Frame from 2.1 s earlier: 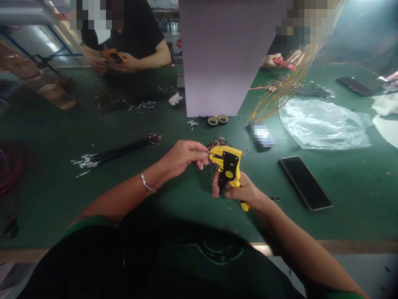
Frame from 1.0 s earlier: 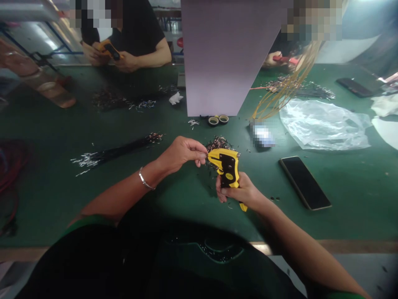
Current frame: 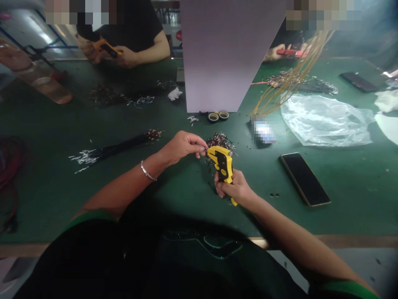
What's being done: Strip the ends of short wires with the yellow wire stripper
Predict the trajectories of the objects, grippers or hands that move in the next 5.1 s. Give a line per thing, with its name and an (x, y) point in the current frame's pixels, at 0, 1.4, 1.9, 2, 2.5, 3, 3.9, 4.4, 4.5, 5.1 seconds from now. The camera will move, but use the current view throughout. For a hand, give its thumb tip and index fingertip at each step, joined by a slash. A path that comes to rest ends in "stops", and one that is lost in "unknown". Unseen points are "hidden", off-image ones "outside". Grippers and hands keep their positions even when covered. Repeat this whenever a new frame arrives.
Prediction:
yellow wire stripper: (224, 165) (242, 154) (244, 157) (241, 157) (244, 156) (236, 160) (229, 163) (228, 166) stops
short wire piece: (206, 150) (220, 167) (221, 170) (220, 170) (220, 170) (210, 151) stops
left hand: (206, 150)/(207, 149) (218, 167)/(222, 171) (218, 170)/(222, 177) (219, 170)/(223, 176) (220, 172)/(221, 175) (209, 151)/(208, 151) (208, 150)/(207, 149) (208, 152)/(208, 152) stops
right hand: (218, 186)/(218, 181) (226, 174)/(225, 166) (225, 175)/(227, 171) (225, 175)/(227, 171) (226, 176)/(227, 172) (226, 184)/(223, 173) (224, 191)/(216, 179) (225, 194)/(216, 183) (225, 194)/(215, 182) (219, 192)/(218, 186)

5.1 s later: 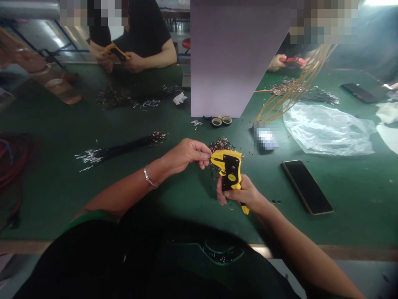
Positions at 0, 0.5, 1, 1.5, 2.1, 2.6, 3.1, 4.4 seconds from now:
yellow wire stripper: (231, 171) (229, 172) (226, 173) (226, 173) (233, 167) (248, 160) (246, 160) (243, 159)
short wire piece: (211, 156) (211, 156) (210, 155) (211, 154) (210, 151) (221, 168) (223, 175) (216, 161)
left hand: (212, 158)/(211, 156) (212, 159)/(211, 157) (212, 157)/(211, 156) (212, 155)/(212, 154) (212, 154)/(212, 153) (219, 167)/(221, 168) (225, 175)/(228, 178) (216, 163)/(215, 160)
right hand: (222, 196)/(221, 190) (220, 195)/(221, 191) (219, 194)/(219, 189) (220, 193)/(219, 188) (225, 190)/(223, 182) (230, 178)/(230, 170) (228, 180)/(230, 173) (230, 178)/(229, 168)

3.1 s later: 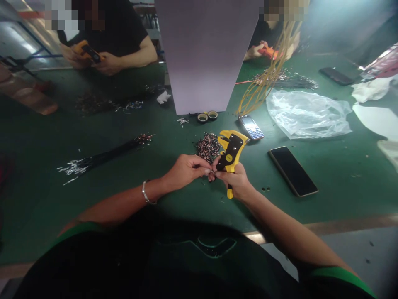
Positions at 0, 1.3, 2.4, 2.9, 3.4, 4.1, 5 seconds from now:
yellow wire stripper: (231, 154) (229, 153) (220, 154) (223, 152) stops
short wire piece: (210, 171) (202, 158) (181, 132) (184, 123) (186, 123) hidden hidden
left hand: (212, 171)/(215, 173) (202, 160)/(201, 157) (181, 134)/(181, 132) (184, 127)/(183, 125) (186, 127)/(187, 126) (199, 138)/(201, 138) (207, 141)/(210, 142)
right hand: (216, 175)/(217, 168) (218, 173)/(216, 163) (215, 176)/(210, 161) (217, 173)/(212, 159) stops

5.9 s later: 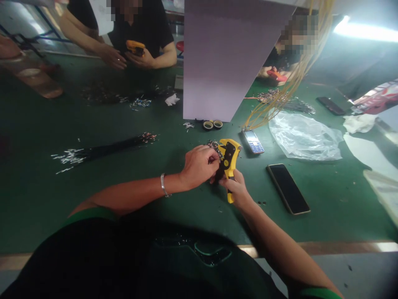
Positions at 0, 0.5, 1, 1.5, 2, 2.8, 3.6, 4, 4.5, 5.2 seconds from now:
left hand: (215, 160)/(217, 163) (216, 161)/(217, 164) (215, 162)/(217, 164) (214, 161)/(217, 164) (214, 161)/(217, 164) (214, 161)/(217, 162) (199, 137)/(201, 140) (159, 144)/(162, 145) (132, 152)/(135, 154) (127, 146)/(128, 147)
right hand: (220, 182)/(217, 174) (220, 182)/(218, 175) (218, 181)/(218, 175) (217, 178)/(217, 174) (215, 176)/(217, 178) (212, 173)/(215, 178) (214, 171)/(216, 169) (218, 173)/(217, 169) (221, 171)/(216, 168) (220, 169)/(216, 167)

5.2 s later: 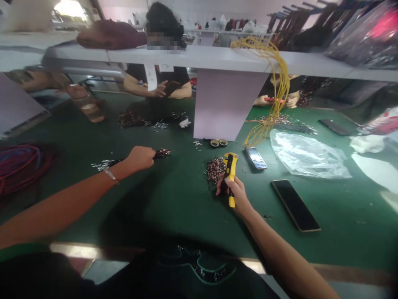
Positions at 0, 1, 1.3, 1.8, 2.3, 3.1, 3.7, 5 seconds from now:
yellow wire stripper: (230, 173) (217, 167) (221, 164) (214, 164) (211, 161) (190, 163) (198, 163) (196, 165)
thin black wire: hidden (203, 160) (203, 171) (206, 155) (215, 163) (231, 175) (235, 174) (230, 181)
left hand: (152, 157)/(152, 158) (202, 152)/(204, 154) (205, 168)/(200, 178) (203, 196)/(201, 177) (199, 203)/(210, 175) (179, 191)/(195, 176) (187, 170)/(202, 175) (184, 178)/(201, 178)
right hand: (227, 179)/(224, 177) (214, 172)/(203, 171) (213, 164)/(209, 168) (203, 165)/(204, 167) (195, 175)/(200, 172) (232, 177)/(229, 179) (238, 176)/(234, 178) (235, 182)/(231, 186)

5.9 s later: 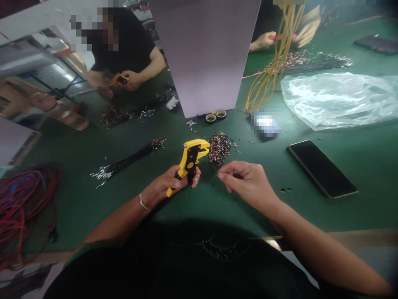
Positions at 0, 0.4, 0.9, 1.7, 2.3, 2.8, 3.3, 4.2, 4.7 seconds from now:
thin black wire: (217, 173) (216, 174) (216, 175) (216, 175) (216, 174) (219, 172) (220, 169) (232, 163) (227, 164)
left hand: (181, 186)/(199, 172) (187, 190)/(199, 174) (190, 191)/(198, 177) (194, 187)/(196, 177) (197, 180)/(194, 175) (195, 179)/(194, 171) (188, 182)/(195, 171) (176, 186)/(193, 178) (174, 192)/(194, 186)
right hand: (221, 174)/(220, 179) (220, 177)/(219, 181) (219, 177)/(220, 183) (218, 177)/(221, 182) (218, 175)/(222, 182) (221, 175)/(225, 180) (221, 171)/(223, 174) (235, 164)/(237, 165) (232, 166)/(234, 166)

